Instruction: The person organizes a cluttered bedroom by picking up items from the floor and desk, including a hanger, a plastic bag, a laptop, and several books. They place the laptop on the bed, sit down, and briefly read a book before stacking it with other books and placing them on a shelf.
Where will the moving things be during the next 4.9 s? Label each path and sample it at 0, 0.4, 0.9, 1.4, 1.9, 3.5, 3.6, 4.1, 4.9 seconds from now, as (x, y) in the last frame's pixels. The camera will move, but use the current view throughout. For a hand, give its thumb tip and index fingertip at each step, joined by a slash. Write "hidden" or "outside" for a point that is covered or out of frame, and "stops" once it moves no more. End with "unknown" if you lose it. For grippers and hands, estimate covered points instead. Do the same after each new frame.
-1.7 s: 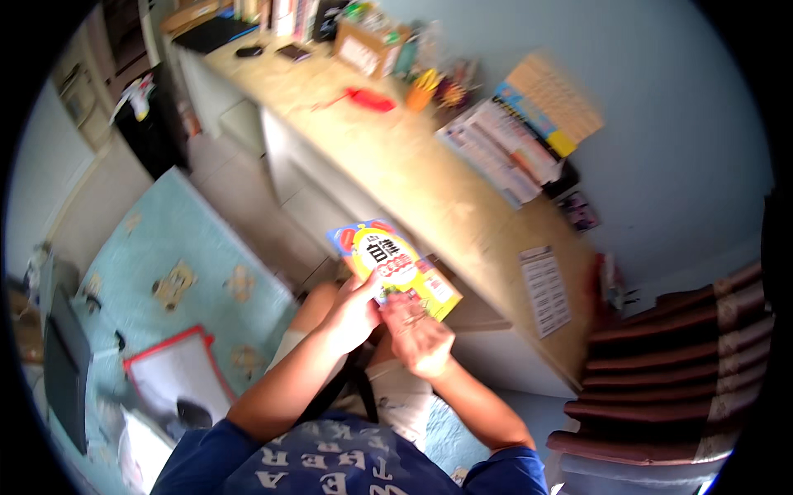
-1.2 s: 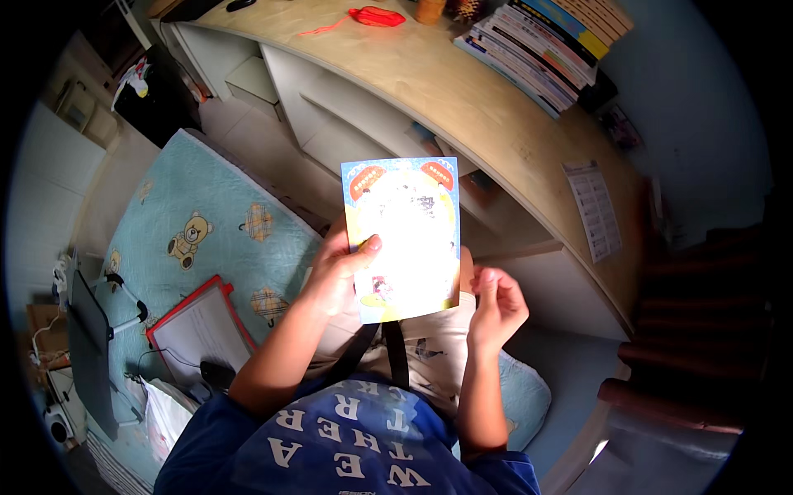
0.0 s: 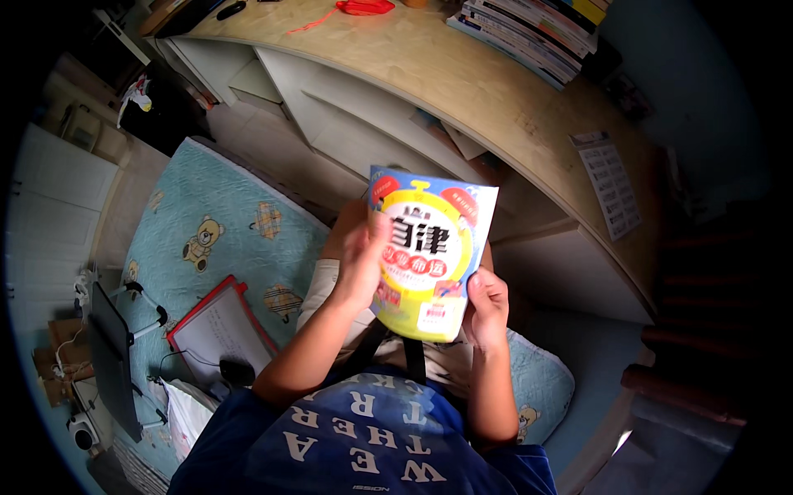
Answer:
colorful children's book: (426, 251) (380, 272) (388, 268) (396, 264) (440, 261) (453, 251) (453, 250) (451, 249) (511, 266)
left hand: (385, 216)/(405, 219) (350, 240)/(398, 230) (372, 239)/(416, 232) (376, 234)/(419, 232) (392, 222)/(432, 231) (429, 245)/(435, 230) (423, 230)/(434, 230) (417, 220)/(431, 229) (508, 375)/(529, 315)
right hand: (470, 275)/(453, 277) (445, 278)/(435, 281) (452, 278)/(437, 278) (466, 272)/(450, 274) (480, 268)/(469, 275) (468, 281)/(476, 268) (468, 281)/(476, 268) (475, 272)/(476, 261) (513, 283)/(457, 279)

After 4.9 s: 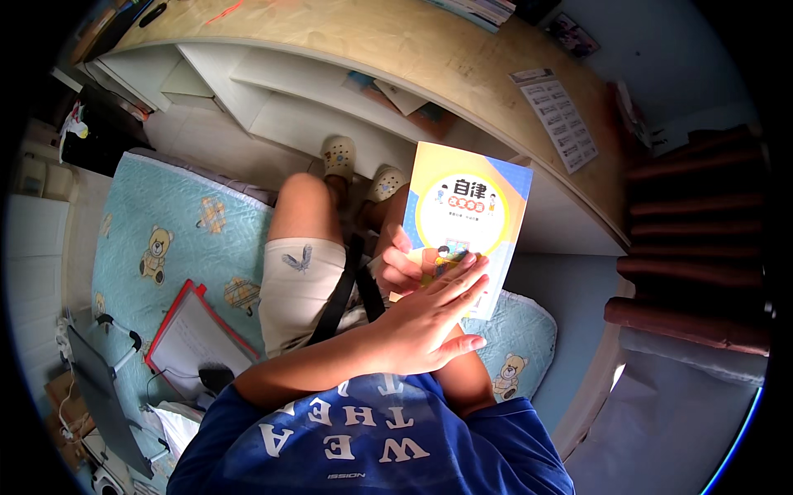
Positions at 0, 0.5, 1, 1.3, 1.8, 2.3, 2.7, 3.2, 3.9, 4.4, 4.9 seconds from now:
colorful children's book: (462, 226) (466, 226) (455, 224) (449, 220) (437, 219) (346, 212) (324, 197) (257, 105) outside (295, 3) (264, 4)
left hand: (479, 340)/(489, 275) (479, 340)/(493, 280) (326, 198)/(328, 199) (335, 204)/(334, 205) (328, 181)/(335, 194) (291, 177)/(326, 167) (266, 163)/(303, 157) (202, 101)/(237, 98) outside outside (229, 5)/(241, 5)
right hand: (467, 243)/(407, 249) (471, 253)/(406, 247) (439, 228)/(400, 244) (431, 221)/(394, 240) (417, 215)/(384, 237) (400, 205)/(387, 223) (431, 205)/(425, 213) (413, 180)/(411, 189) (417, 112)/(419, 123) (435, 102)/(438, 109) (474, 143)/(476, 149)

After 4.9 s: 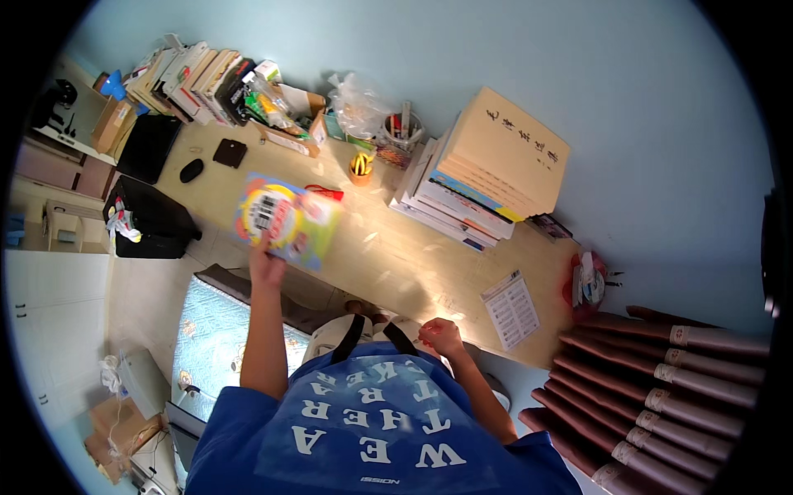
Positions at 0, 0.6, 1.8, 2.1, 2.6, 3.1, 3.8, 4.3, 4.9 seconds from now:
colorful children's book: (287, 220) (262, 197) stops
set of four beige books: (508, 153) (508, 153) (495, 158) (497, 150) (482, 174) (433, 204) (330, 220) (379, 250) (396, 246)
left hand: (264, 231)/(270, 221) (376, 200)/(380, 208) (461, 137)/(456, 117) (463, 128)/(455, 111) (446, 156)/(448, 156) (335, 193)/(379, 177) (289, 253)/(313, 220) (365, 267)/(354, 226) (378, 267)/(367, 208)
right hand: (420, 331)/(422, 331) (504, 262)/(500, 264) (541, 185)/(531, 180) (539, 177)/(532, 176) (521, 209)/(516, 209) (467, 244)/(489, 229) (415, 274)/(394, 224) (390, 268)/(409, 230) (398, 266)/(424, 210)

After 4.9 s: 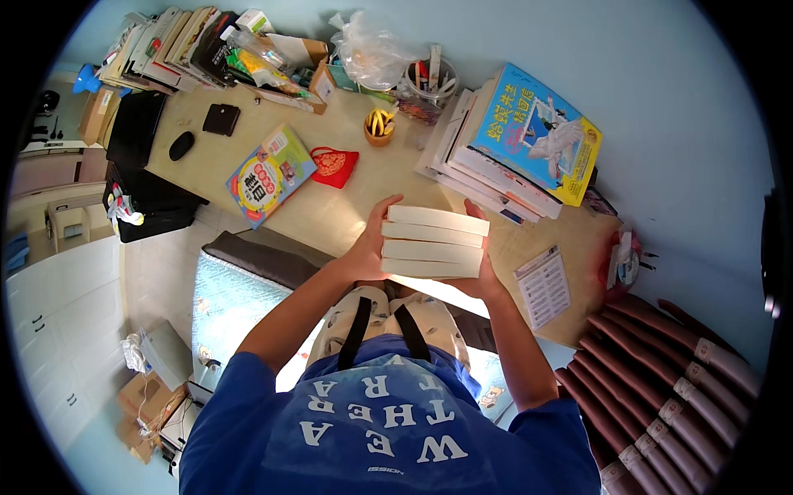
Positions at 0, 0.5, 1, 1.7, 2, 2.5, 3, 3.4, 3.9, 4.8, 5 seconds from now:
set of four beige books: (434, 243) (432, 228) (391, 325) (386, 387) (379, 366) (372, 365) (369, 355) (329, 248) (318, 232) (296, 250) (283, 241)
left hand: (412, 263)/(399, 196) (401, 260)/(405, 207) (378, 334)/(378, 305) (378, 371)/(387, 363) (371, 356)/(377, 345) (361, 356)/(371, 345) (360, 345)/(363, 329) (324, 250)/(323, 237) (314, 252)/(299, 234) (315, 255)/(297, 237) (305, 244)/(283, 233)
right hand: (438, 274)/(470, 201) (439, 269)/(466, 214) (420, 301)/(417, 286) (411, 359)/(400, 347) (397, 340)/(387, 332) (389, 338)/(381, 327) (384, 347)/(386, 323) (350, 243)/(355, 225) (343, 226)/(351, 190) (329, 251)/(308, 235) (319, 237)/(291, 222)

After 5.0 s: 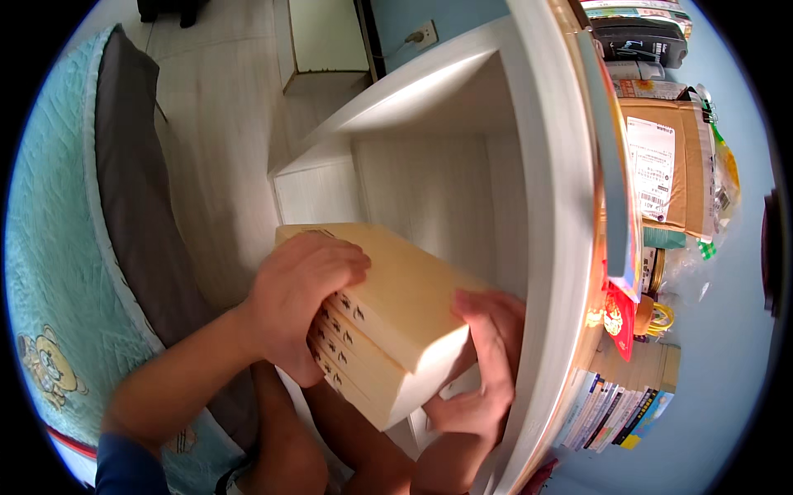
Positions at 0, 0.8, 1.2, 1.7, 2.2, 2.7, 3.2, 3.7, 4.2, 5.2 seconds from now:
set of four beige books: (382, 316) (427, 259) (457, 221) (497, 190) (514, 181) (517, 182) (511, 178) (499, 160) stops
left hand: (337, 329)/(360, 273) (399, 283)/(398, 206) (419, 249)/(424, 174) (454, 220)/(473, 155) (470, 174)/(474, 153) (453, 193)/(469, 163) (447, 197)/(453, 172) (371, 287)/(376, 235) (330, 360)/(319, 338) (323, 372)/(312, 353)
right hand: (426, 365)/(460, 296) (458, 265)/(465, 246) (464, 249)/(488, 233) (449, 221)/(486, 206) (479, 173)/(503, 166) (469, 173)/(498, 167) (466, 183)/(475, 178) (486, 211)/(505, 226) (500, 155)/(538, 167) (497, 176)/(532, 184)

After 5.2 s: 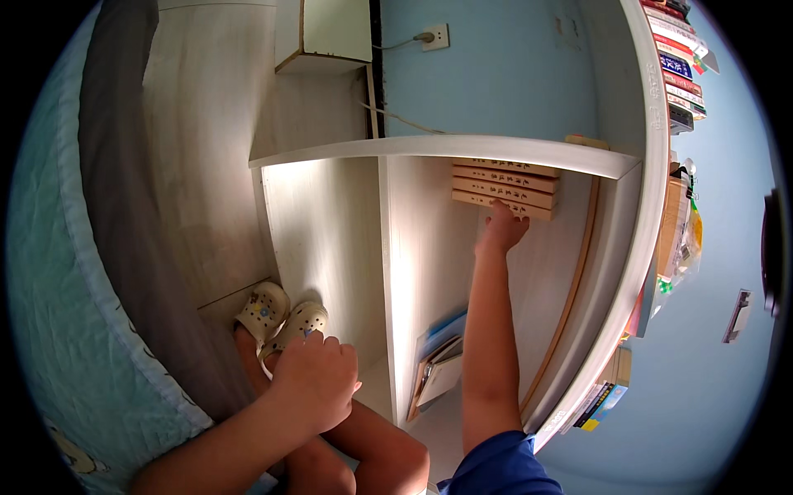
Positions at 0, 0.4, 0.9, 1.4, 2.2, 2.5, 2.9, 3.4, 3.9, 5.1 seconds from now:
left hand: (352, 386)/(337, 368) (348, 385)/(338, 369) (349, 386)/(339, 370) (347, 385)/(340, 370) (342, 389)/(342, 368) (341, 390)/(341, 370) (341, 389)/(340, 370) (343, 375)/(329, 358) (286, 402)/(302, 374) (515, 489)/(512, 484)
right hand: (497, 196)/(522, 205) (501, 184)/(533, 195) (502, 188)/(531, 200) (501, 192)/(530, 201) (490, 207)/(531, 204) (485, 218)/(530, 211) (468, 222)/(505, 217) (420, 302)/(468, 292) outside outside

